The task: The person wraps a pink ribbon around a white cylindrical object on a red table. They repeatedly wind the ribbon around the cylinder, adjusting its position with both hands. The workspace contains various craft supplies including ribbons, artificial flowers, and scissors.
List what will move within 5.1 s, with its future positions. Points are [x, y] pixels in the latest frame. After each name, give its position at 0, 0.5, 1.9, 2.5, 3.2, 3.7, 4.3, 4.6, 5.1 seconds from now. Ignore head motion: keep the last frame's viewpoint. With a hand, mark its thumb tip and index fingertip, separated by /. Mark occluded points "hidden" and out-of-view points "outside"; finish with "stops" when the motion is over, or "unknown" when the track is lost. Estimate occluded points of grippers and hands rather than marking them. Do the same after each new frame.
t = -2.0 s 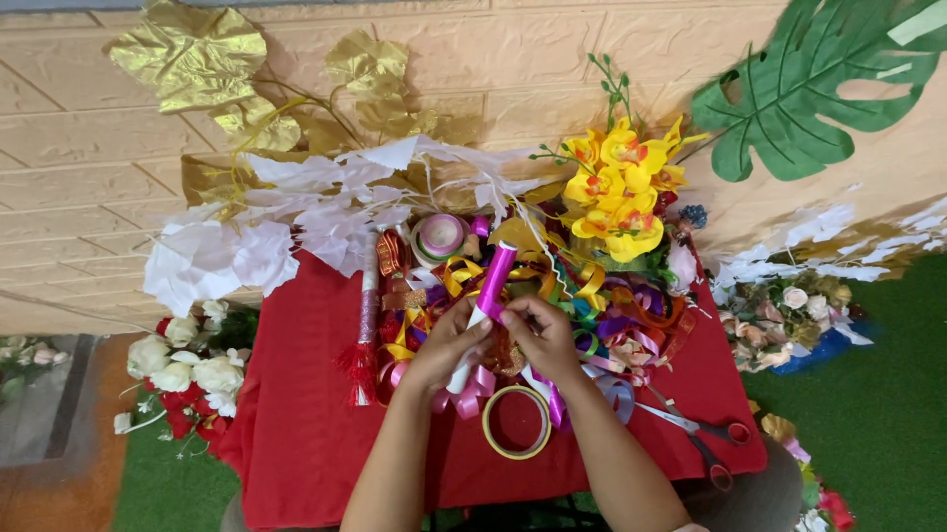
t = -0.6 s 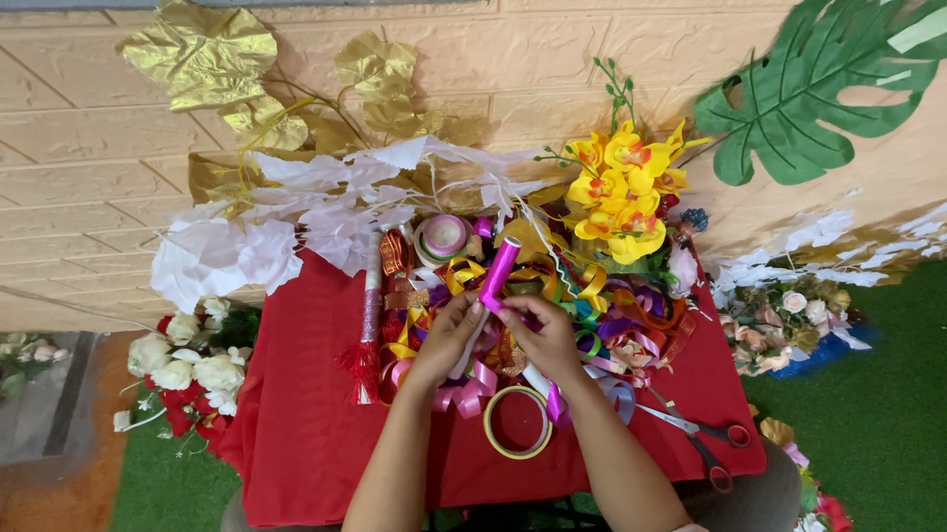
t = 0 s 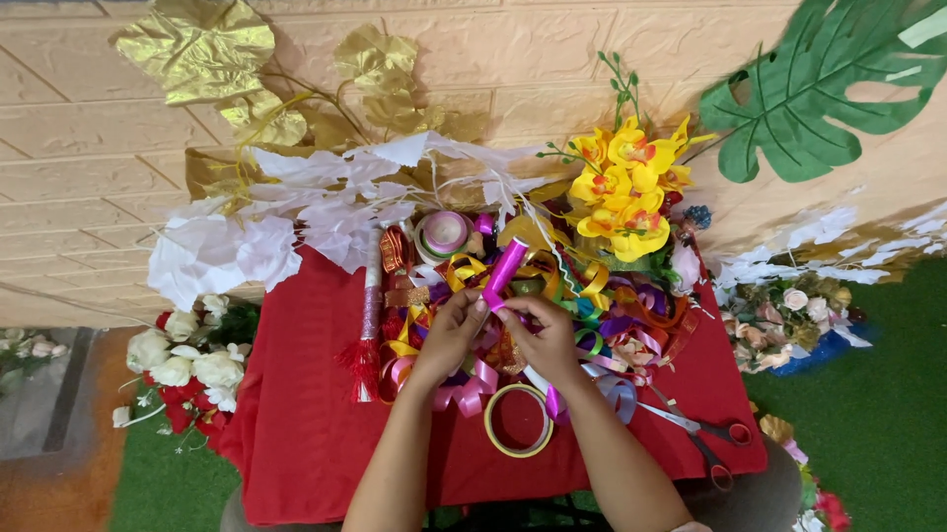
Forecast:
white tube partly wrapped in pink: [487, 303] [484, 305] [447, 298] [407, 291] [412, 290] [424, 292] [450, 307] [402, 292] [380, 293]
shiny magenta-pink ribbon: [496, 300] [495, 300] [476, 308] [470, 307] [486, 307] [438, 282] [476, 314] [450, 299] [459, 289]
left hand: [485, 303]/[495, 300] [483, 301]/[497, 300] [435, 286]/[456, 307] [387, 274]/[419, 287] [392, 272]/[428, 303] [407, 275]/[436, 298] [439, 289]/[460, 316] [377, 272]/[411, 291] [349, 276]/[386, 290]
right hand: [497, 311]/[496, 303] [497, 309]/[494, 308] [501, 319]/[497, 301] [553, 302]/[535, 295] [632, 283]/[614, 276] [602, 289]/[583, 274] [498, 340]/[491, 322] [507, 334]/[504, 326] [563, 306]/[550, 299]

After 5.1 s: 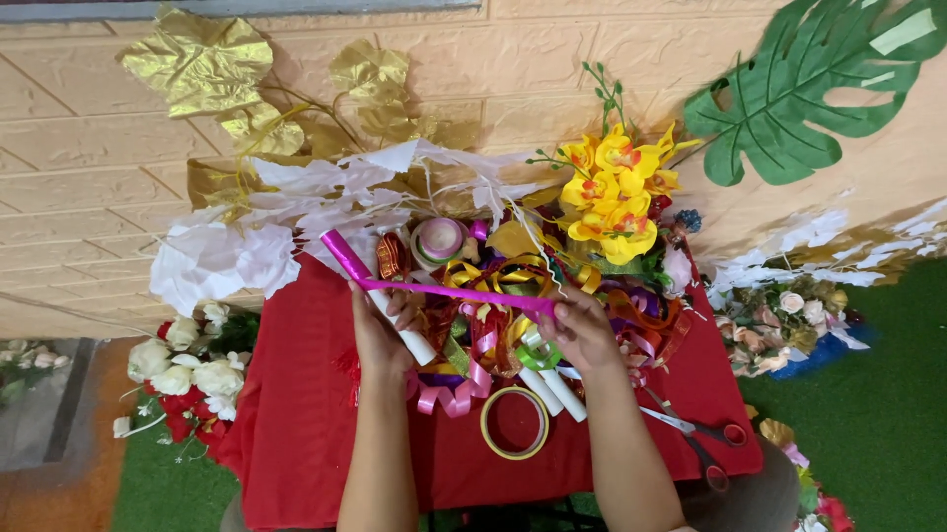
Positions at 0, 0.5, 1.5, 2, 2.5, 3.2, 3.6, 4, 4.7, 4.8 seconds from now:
white tube partly wrapped in pink: [377, 297] [370, 298] [386, 296] [436, 300] [471, 310] [473, 315] [467, 310] [477, 312] stops
shiny magenta-pink ribbon: [456, 293] [459, 283] [466, 263] [465, 306] [492, 311] [490, 316] [486, 302] stops
left hand: [347, 280]/[383, 294] [337, 284]/[376, 292] [359, 279]/[395, 293] [428, 286]/[447, 309] [470, 299]/[480, 321] [472, 304]/[484, 327] [485, 319]/[482, 302] [478, 313]/[482, 309] [463, 304]/[483, 307] [462, 297]/[483, 294]
right hand: [557, 308]/[545, 302] [580, 305]/[566, 286] [606, 284]/[604, 282] [590, 290]/[576, 289] [511, 307]/[513, 294] [494, 314]/[491, 309] [502, 309]/[497, 304] stops

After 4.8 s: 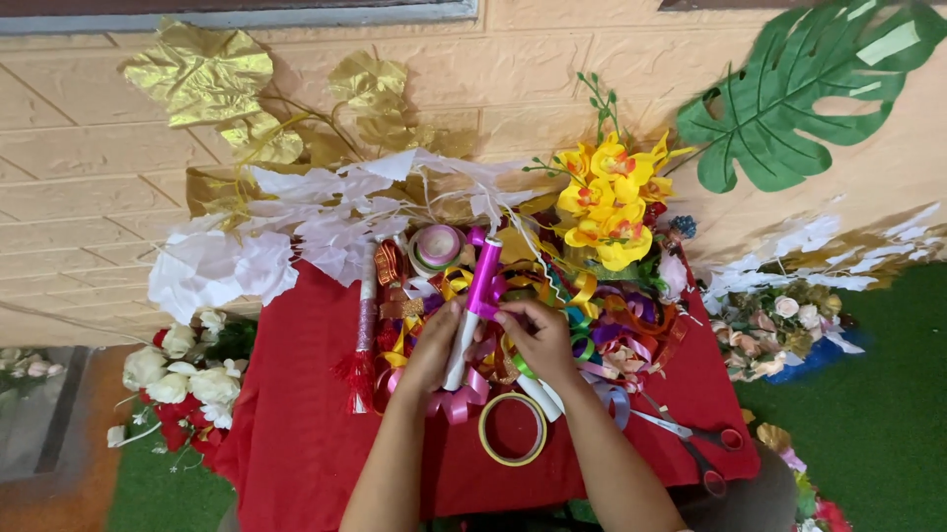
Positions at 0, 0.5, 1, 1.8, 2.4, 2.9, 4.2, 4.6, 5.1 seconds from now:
white tube partly wrapped in pink: [472, 315] [472, 314] [476, 310] [455, 305] [460, 302] [461, 301] [468, 310] [468, 308] [459, 301]
left hand: [460, 304]/[481, 300] [480, 322]/[481, 308] [468, 315]/[482, 309] [467, 315]/[461, 297] [459, 305]/[467, 296] [458, 303]/[465, 300] [483, 330]/[473, 301] [477, 319]/[472, 307] [452, 302]/[467, 293]

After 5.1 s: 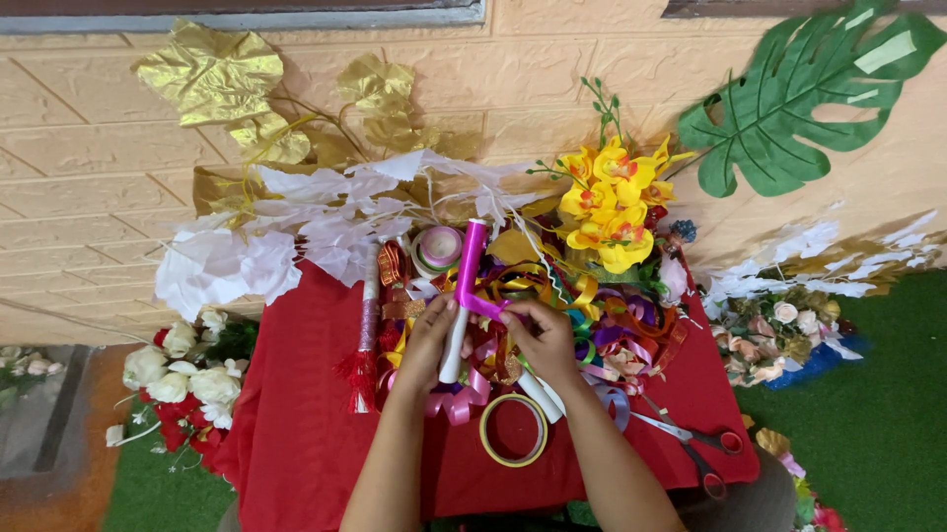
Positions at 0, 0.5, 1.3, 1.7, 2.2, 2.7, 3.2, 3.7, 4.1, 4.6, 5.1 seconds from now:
white tube partly wrapped in pink: [462, 301] [461, 303] [466, 297] [460, 294] [454, 294] [456, 289] [457, 288] [461, 285] [455, 283] stops
left hand: [456, 302]/[470, 295] [476, 326]/[467, 302] [453, 303]/[468, 296] [447, 301]/[462, 289] [459, 310]/[463, 295] [445, 302]/[463, 294] [460, 310]/[461, 297] [448, 300]/[463, 291] [442, 296]/[461, 295] [441, 292]/[458, 296] [458, 304]/[459, 296]

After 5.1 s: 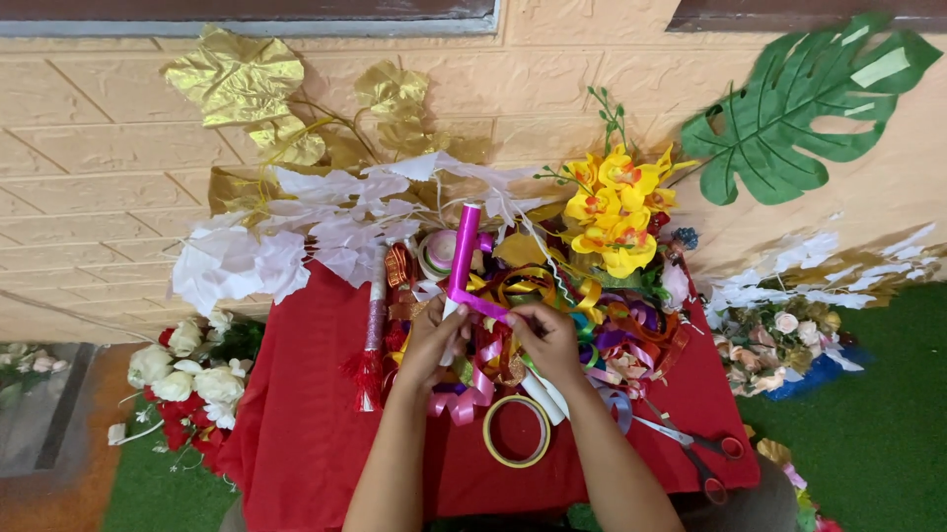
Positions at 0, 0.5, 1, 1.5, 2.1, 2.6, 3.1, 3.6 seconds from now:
white tube partly wrapped in pink: [457, 285] [462, 282] [465, 280] [470, 286] [463, 285] [520, 311] stops
shiny magenta-pink ribbon: [482, 304] [483, 304] [484, 302] [486, 303] [483, 317] [514, 313] stops
left hand: [464, 306]/[464, 298] [444, 298]/[463, 301] [469, 311]/[465, 297] [455, 304]/[470, 302] [451, 301]/[464, 313] [500, 334]/[492, 319] [507, 337]/[501, 322] [504, 333]/[496, 315]
right hand: [509, 319]/[505, 317] [508, 318]/[505, 314] [509, 319]/[507, 315] [509, 318]/[506, 315] [510, 322]/[507, 326] [536, 313]/[542, 287] [564, 304]/[550, 293] [547, 308]/[538, 294]

